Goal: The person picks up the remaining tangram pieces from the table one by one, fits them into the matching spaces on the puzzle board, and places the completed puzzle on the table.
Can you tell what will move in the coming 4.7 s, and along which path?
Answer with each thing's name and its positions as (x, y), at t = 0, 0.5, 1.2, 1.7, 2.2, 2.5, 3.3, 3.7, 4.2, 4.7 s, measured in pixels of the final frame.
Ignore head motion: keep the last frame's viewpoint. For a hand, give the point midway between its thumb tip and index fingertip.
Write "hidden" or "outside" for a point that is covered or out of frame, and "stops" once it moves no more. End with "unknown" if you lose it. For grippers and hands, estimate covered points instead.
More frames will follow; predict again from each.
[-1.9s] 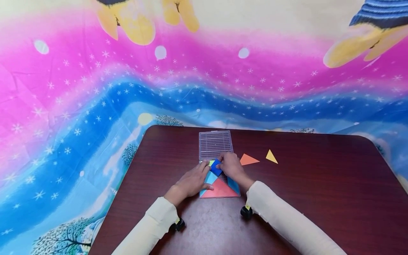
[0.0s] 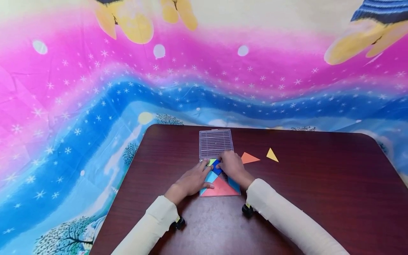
small yellow triangle tangram piece: (272, 155) (272, 155) (270, 152) (271, 151) (273, 154) (269, 152) (261, 150) (258, 153) (254, 154) (250, 155)
right hand: (218, 163) (244, 149) (272, 156) (273, 155) (271, 152) (270, 148) (262, 146) (260, 148) (256, 150) (253, 151)

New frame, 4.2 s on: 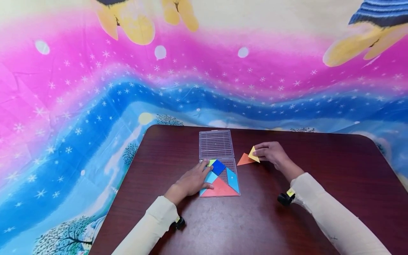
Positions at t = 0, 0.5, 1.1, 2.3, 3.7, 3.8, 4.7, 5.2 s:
small yellow triangle tangram piece: (254, 154) (250, 156) (241, 160) (227, 171) (224, 175) stops
right hand: (256, 150) (253, 152) (244, 157) (230, 169) (227, 173) (226, 173) (227, 172) (247, 156)

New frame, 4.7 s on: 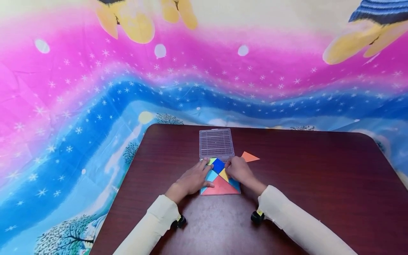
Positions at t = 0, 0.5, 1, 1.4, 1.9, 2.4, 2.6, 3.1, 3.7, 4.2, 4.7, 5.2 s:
orange triangle tangram piece: (249, 157) (244, 158) (244, 158) (245, 157) (249, 158) (246, 155) (243, 154) (240, 154) (235, 155) (231, 157) stops
right hand: (228, 170) (247, 154) (246, 156) (247, 155) (251, 155) (248, 151) (246, 150) (242, 150) (236, 152) (233, 154) (231, 157) (231, 158)

